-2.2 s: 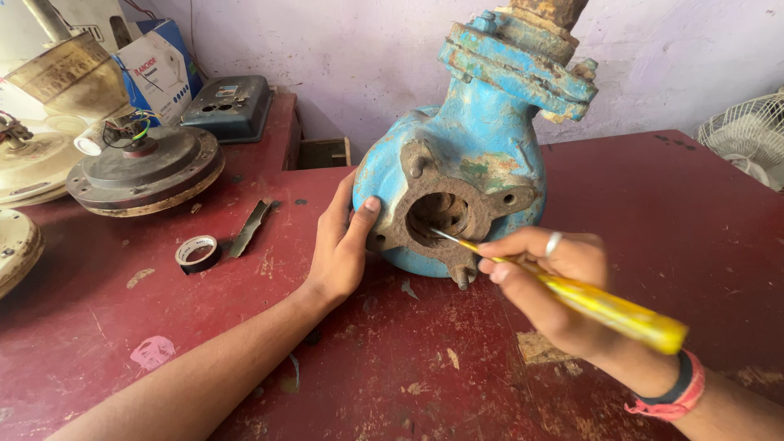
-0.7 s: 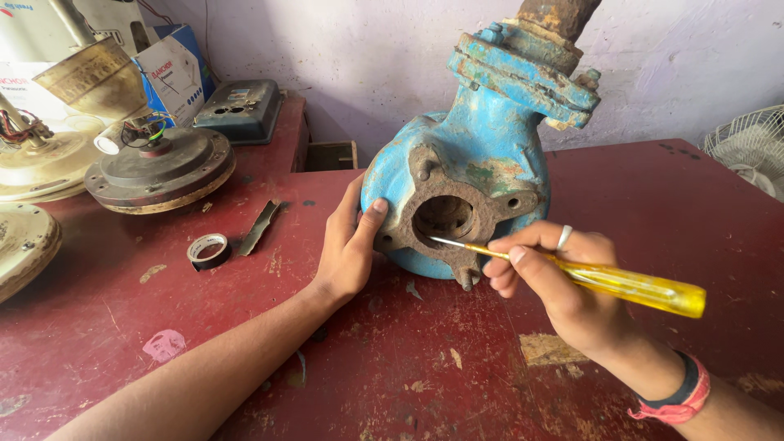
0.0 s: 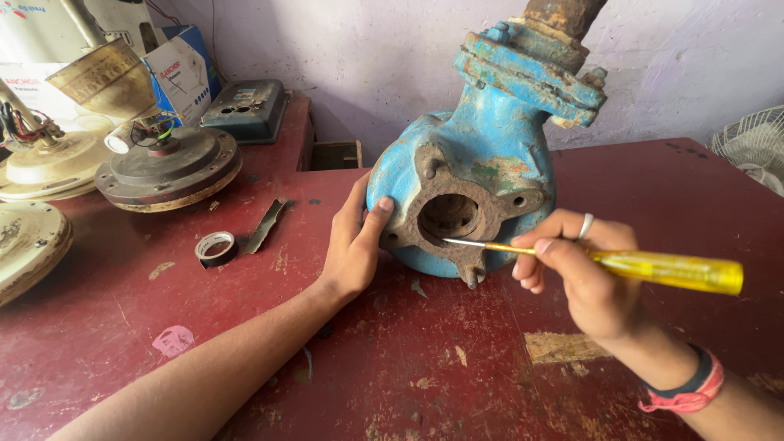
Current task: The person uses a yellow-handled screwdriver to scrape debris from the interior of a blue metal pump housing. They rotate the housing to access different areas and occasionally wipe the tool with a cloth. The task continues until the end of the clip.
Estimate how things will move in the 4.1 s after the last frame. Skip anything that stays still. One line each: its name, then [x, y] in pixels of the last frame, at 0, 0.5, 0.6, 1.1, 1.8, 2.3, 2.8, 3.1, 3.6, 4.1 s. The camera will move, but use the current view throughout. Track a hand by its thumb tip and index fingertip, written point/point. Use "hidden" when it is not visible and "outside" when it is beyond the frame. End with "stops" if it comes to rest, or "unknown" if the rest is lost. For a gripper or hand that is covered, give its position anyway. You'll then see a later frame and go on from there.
yellow-handled screwdriver: [606, 261] [593, 272] [592, 270] [577, 279] [598, 271] [577, 272] [593, 263] [573, 279] [662, 263] [664, 260]
left hand: [386, 198]/[385, 170] [387, 197]/[386, 171] [386, 197]/[387, 171] [385, 198]/[386, 172] [385, 198]/[384, 172] [385, 197]/[384, 170] [387, 198]/[386, 172] [388, 198]/[387, 172] [440, 258]/[447, 226] [452, 287]/[426, 249]
right hand: [540, 238]/[513, 246] [533, 248]/[509, 254] [532, 246]/[509, 254] [518, 256]/[496, 254] [531, 247]/[510, 255] [522, 257]/[502, 253] [528, 244]/[508, 248] [514, 259]/[496, 245] [621, 231]/[586, 243] [621, 230]/[587, 242]

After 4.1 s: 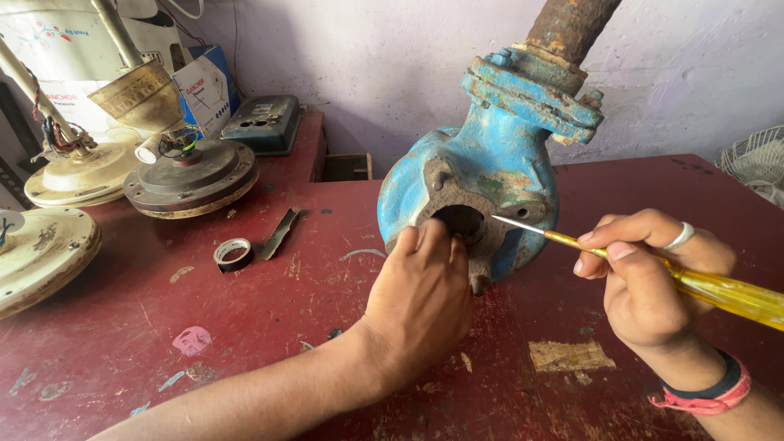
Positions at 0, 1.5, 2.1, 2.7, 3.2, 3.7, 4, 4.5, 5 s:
yellow-handled screwdriver: [668, 273] [662, 274] [657, 278] [648, 285] [649, 280] [574, 298] [572, 291] [576, 296] [578, 297]
left hand: [461, 296]/[437, 259] [482, 321]/[479, 237] [481, 326]/[470, 235] [467, 314]/[466, 225] [476, 313]/[486, 235] [383, 207]/[381, 182] [379, 204]/[397, 192] [381, 204]/[403, 201] [381, 204]/[404, 209]
right hand: [625, 243]/[592, 255] [628, 244]/[598, 255] [615, 247]/[585, 255] [599, 252]/[572, 257] [611, 253]/[580, 262] [516, 281]/[498, 257] [518, 265]/[497, 252] [521, 271]/[499, 256] [520, 272]/[498, 257]

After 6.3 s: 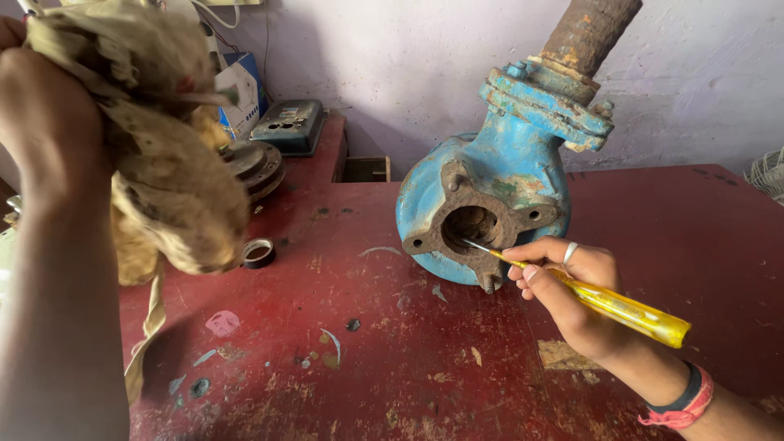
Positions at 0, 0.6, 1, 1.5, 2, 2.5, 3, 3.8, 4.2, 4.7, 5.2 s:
yellow-handled screwdriver: [583, 292] [584, 292] [583, 293] [604, 402] [666, 375] [737, 344] outside [620, 256] [614, 270] [598, 275] [599, 268]
stained beige cloth: [153, 141] [268, 210] [180, 142] [229, 179] [375, 218] [739, 226] [761, 298] hidden hidden [728, 291] [728, 291]
left hand: [52, 63]/[88, 28] [213, 97]/[230, 102] [42, 64]/[97, 57] [224, 193]/[240, 194] [285, 146]/[298, 139] [504, 218]/[521, 187] [380, 180]/[383, 177] [386, 205]/[389, 223] [305, 117]/[318, 116] [129, 367]/[87, 311] [288, 303]/[237, 244]
right hand: [531, 269]/[509, 258] [531, 270]/[509, 257] [530, 273]/[511, 260] [534, 325]/[529, 311] [450, 339]/[441, 309] [570, 282]/[546, 277] [614, 222]/[581, 261] [623, 212]/[587, 272] [645, 231]/[599, 277] [605, 248]/[569, 280] [586, 247]/[553, 280]

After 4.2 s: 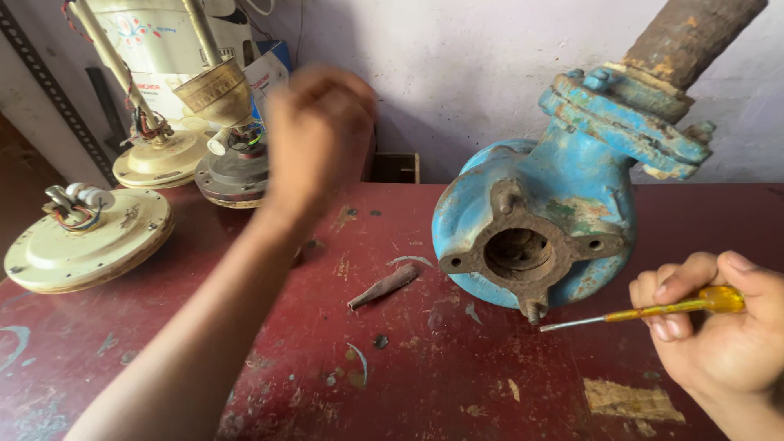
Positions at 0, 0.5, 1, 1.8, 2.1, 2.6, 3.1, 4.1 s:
yellow-handled screwdriver: [692, 305] [670, 309] [674, 301] [719, 321] [725, 326] [705, 317] [700, 309] [686, 311]
curled strip of dark sandpaper: [385, 285] [385, 285] [385, 285] [376, 265] hidden hidden hidden hidden
left hand: [349, 110]/[364, 110] [154, 359]/[116, 298] [317, 307]/[266, 239] [361, 286]/[368, 277] [414, 250]/[406, 221] [520, 146]/[534, 145] [502, 146]/[528, 149] [502, 145]/[525, 149]
right hand: [738, 264]/[674, 312] [681, 278]/[633, 310] [659, 275]/[614, 308] [688, 293]/[629, 318] [689, 295]/[621, 302] [650, 287]/[616, 290] [650, 283]/[615, 291] [649, 279]/[615, 288]

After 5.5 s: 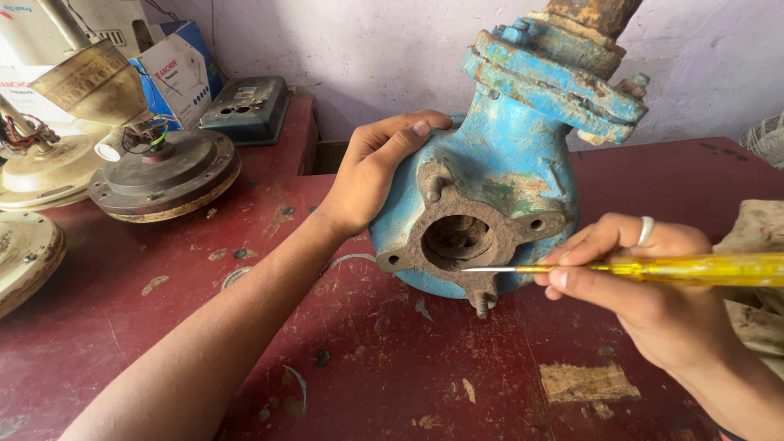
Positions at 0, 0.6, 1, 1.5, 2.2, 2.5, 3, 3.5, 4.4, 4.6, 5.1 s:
yellow-handled screwdriver: [643, 269] [647, 281] [634, 307] [643, 291] [641, 301] [644, 309] [641, 291] [628, 339] [635, 310] [644, 310] [642, 307]
right hand: [557, 277]/[559, 274] [557, 280]/[565, 279] [543, 292]/[548, 287] [552, 287]/[558, 285] [545, 288]/[551, 283] [541, 289]/[547, 286] [550, 287]/[550, 284] [532, 303]/[540, 299] [535, 291]/[536, 279] [539, 285]/[541, 274] [543, 283]/[541, 279]

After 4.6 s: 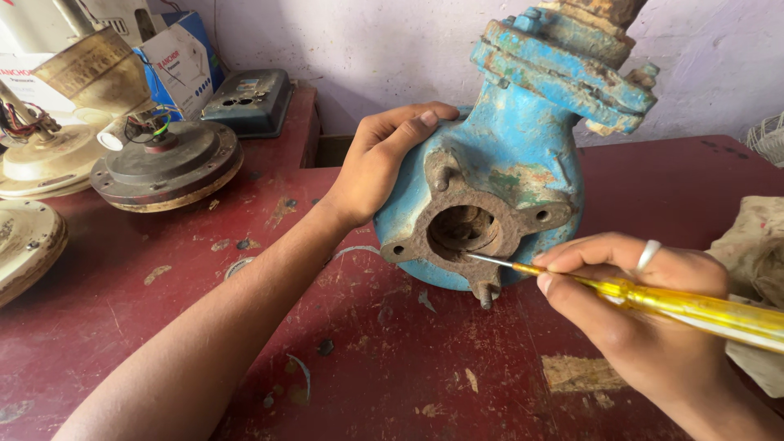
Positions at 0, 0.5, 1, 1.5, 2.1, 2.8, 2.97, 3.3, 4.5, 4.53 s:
yellow-handled screwdriver: [649, 299] [648, 296] [641, 273] [651, 258] [646, 254] [640, 259] [646, 254] [645, 257] [641, 274] [641, 273]
right hand: [545, 275]/[547, 264] [548, 273]/[546, 269] [553, 265]/[552, 266] [567, 261]/[564, 258] [566, 258]/[563, 255] [563, 263]/[562, 258] [563, 260]/[563, 256] [563, 259]/[562, 254] [545, 262]/[544, 266] [544, 263]/[543, 266]

